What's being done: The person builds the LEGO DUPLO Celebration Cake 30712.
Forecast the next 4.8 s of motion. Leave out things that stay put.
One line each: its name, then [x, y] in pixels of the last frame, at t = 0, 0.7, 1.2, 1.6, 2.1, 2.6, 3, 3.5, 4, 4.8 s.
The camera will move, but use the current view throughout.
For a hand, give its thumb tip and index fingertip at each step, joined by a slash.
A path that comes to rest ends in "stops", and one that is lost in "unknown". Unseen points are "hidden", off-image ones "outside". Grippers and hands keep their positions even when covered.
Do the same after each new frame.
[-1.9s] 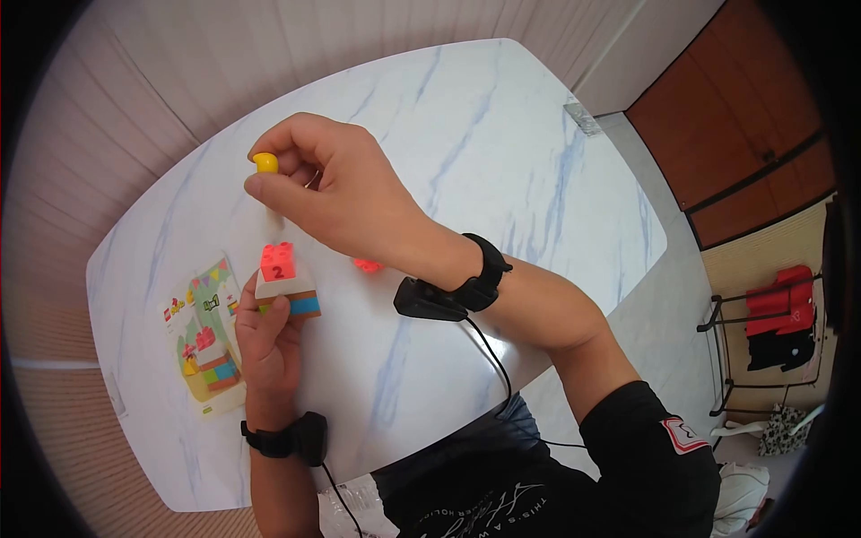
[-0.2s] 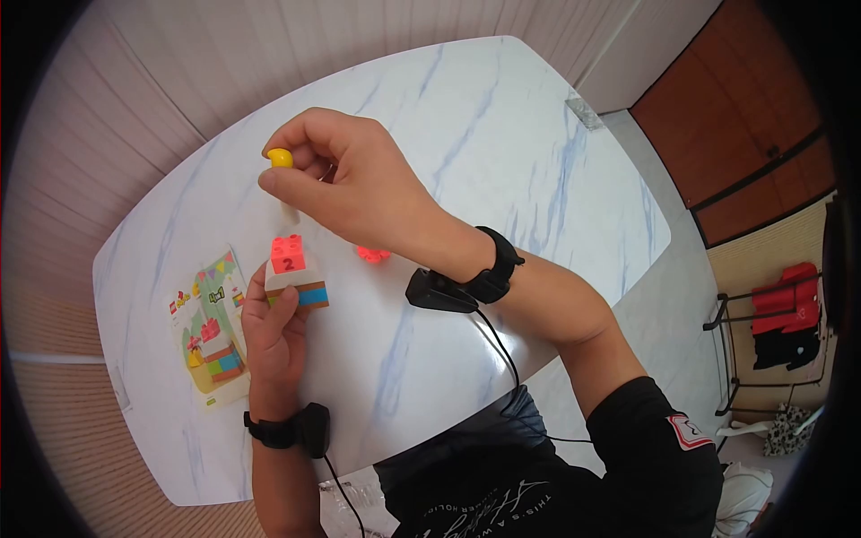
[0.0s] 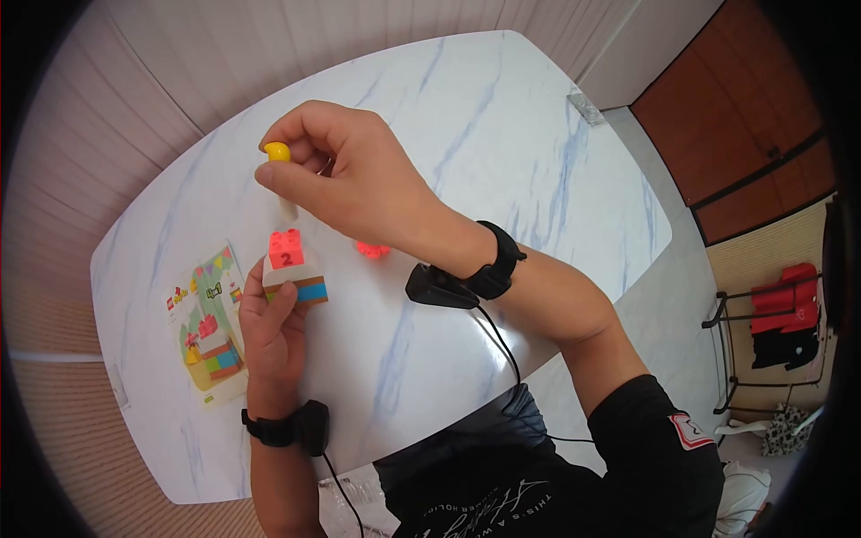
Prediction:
white toy candle with yellow flame: [283, 186] [282, 188] [280, 191] [276, 206] stops
DUPLO brick cake with number 2: [292, 273] [295, 271] [296, 271] [294, 271] [296, 274] [292, 276] [301, 283] stops

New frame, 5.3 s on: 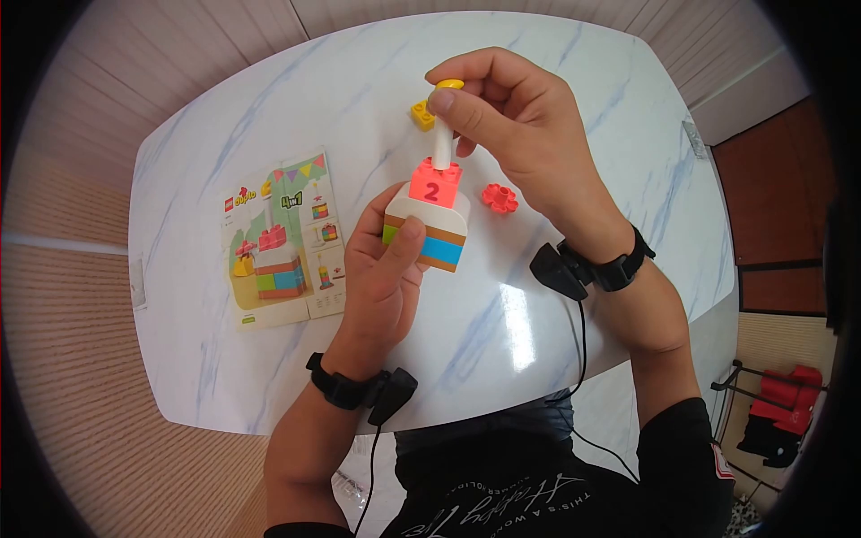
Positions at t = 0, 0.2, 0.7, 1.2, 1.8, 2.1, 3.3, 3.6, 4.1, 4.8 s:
white toy candle with yellow flame: [444, 126] [443, 126] [442, 125] [444, 129] [439, 131] [426, 123] [430, 124] [408, 115] [396, 107] [357, 92]
DUPLO brick cake with number 2: [429, 217] [426, 214] [421, 214] [424, 217] [420, 214] [412, 208] [412, 209] [401, 202] [392, 193] [363, 178]
pink flower piece: [499, 199] [499, 199] [499, 199] [499, 199] [499, 199] [499, 199] [499, 199] [499, 199] [499, 199] [463, 93]
left hand: [407, 216]/[412, 175] [404, 215]/[411, 173] [398, 211]/[409, 176] [403, 214]/[411, 177] [399, 211]/[409, 176] [397, 208]/[401, 171] [395, 208]/[398, 169] [385, 206]/[391, 169] [374, 195]/[382, 159] [340, 181]/[351, 158]
right hand: [436, 95]/[434, 86] [436, 96]/[432, 83] [439, 94]/[434, 81] [434, 103]/[436, 89] [436, 106]/[433, 92] [425, 127]/[419, 88] [442, 125]/[421, 90] [454, 106]/[441, 71] [484, 160]/[477, 125] [456, 91]/[454, 94]

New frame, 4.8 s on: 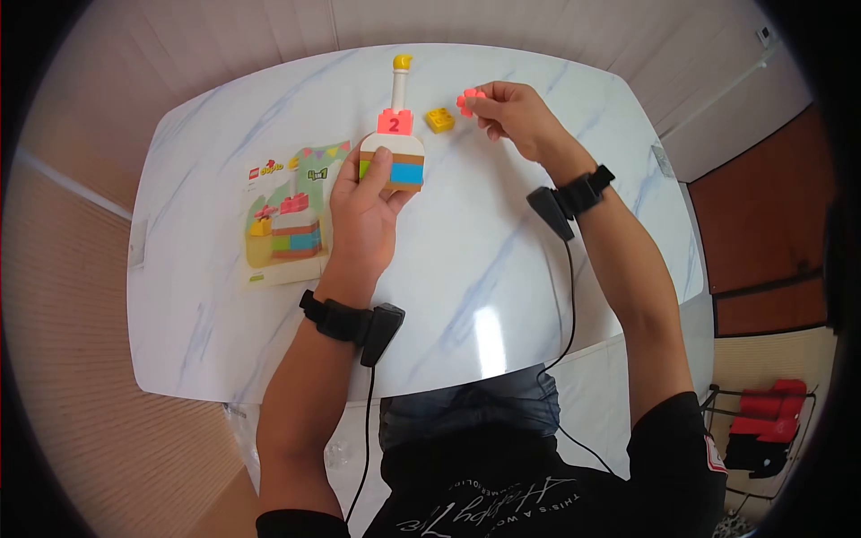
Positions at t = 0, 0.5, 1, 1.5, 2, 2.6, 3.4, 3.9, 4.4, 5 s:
white toy candle with yellow flame: [400, 85] [370, 79] [375, 79] [377, 74] [338, 67] [344, 61] [352, 61] [397, 59] [498, 106] [471, 161]
DUPLO brick cake with number 2: [393, 149] [376, 142] [380, 142] [380, 138] [348, 130] [350, 125] [357, 126] [389, 131] [461, 154] [453, 193]
pink flower piece: [471, 102] [442, 111] [444, 112] [433, 130] [423, 140] [411, 150] [409, 152] [407, 155] stops
yellow square brick: [440, 120] [440, 120] [439, 124] [430, 143] [417, 153] [404, 165] [400, 171] stops
left hand: [377, 146]/[384, 135] [363, 137]/[367, 126] [365, 138]/[371, 128] [366, 134]/[371, 124] [330, 128]/[343, 123] [332, 123]/[345, 113] [340, 124]/[351, 116] [374, 129]/[374, 108] [409, 154]/[410, 130] [343, 139]/[361, 136]
right hand: [466, 100]/[463, 104] [444, 90]/[443, 98] [447, 94]/[447, 103] [452, 121]/[446, 120] [429, 145]/[414, 126] [408, 162]/[411, 138] [405, 166]/[405, 140] [440, 106]/[423, 93] [460, 173]/[458, 148] [460, 211]/[461, 183]

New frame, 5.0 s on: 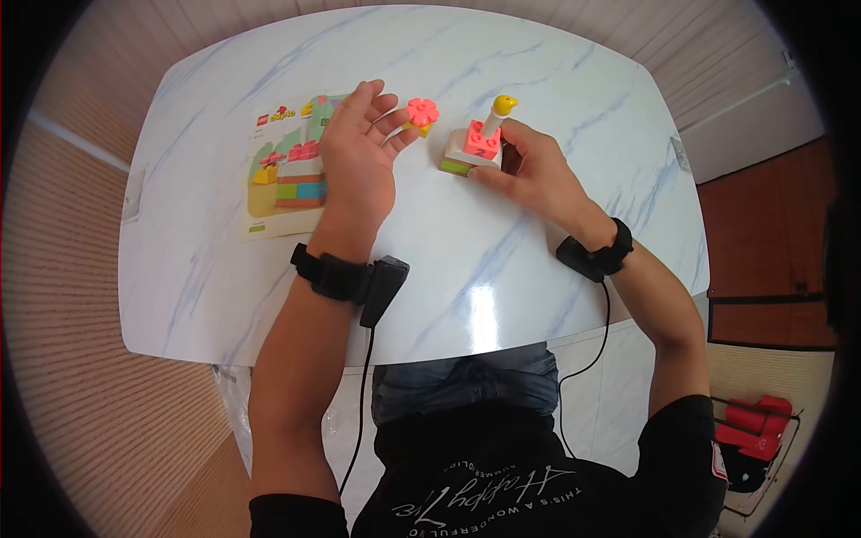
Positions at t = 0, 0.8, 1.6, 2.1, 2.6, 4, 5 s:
left hand: [362, 84]/[381, 83] [353, 80]/[373, 80] [354, 79]/[371, 96] [334, 83]/[360, 101] [324, 84]/[349, 99] [319, 84]/[346, 98] [619, 370]/[585, 371]
right hand: [478, 170]/[480, 142] [468, 176]/[478, 152] [532, 223]/[534, 180] [501, 68]/[468, 91] [463, 45]/[428, 89] [511, 64]/[481, 100] [550, 432]/[551, 431]

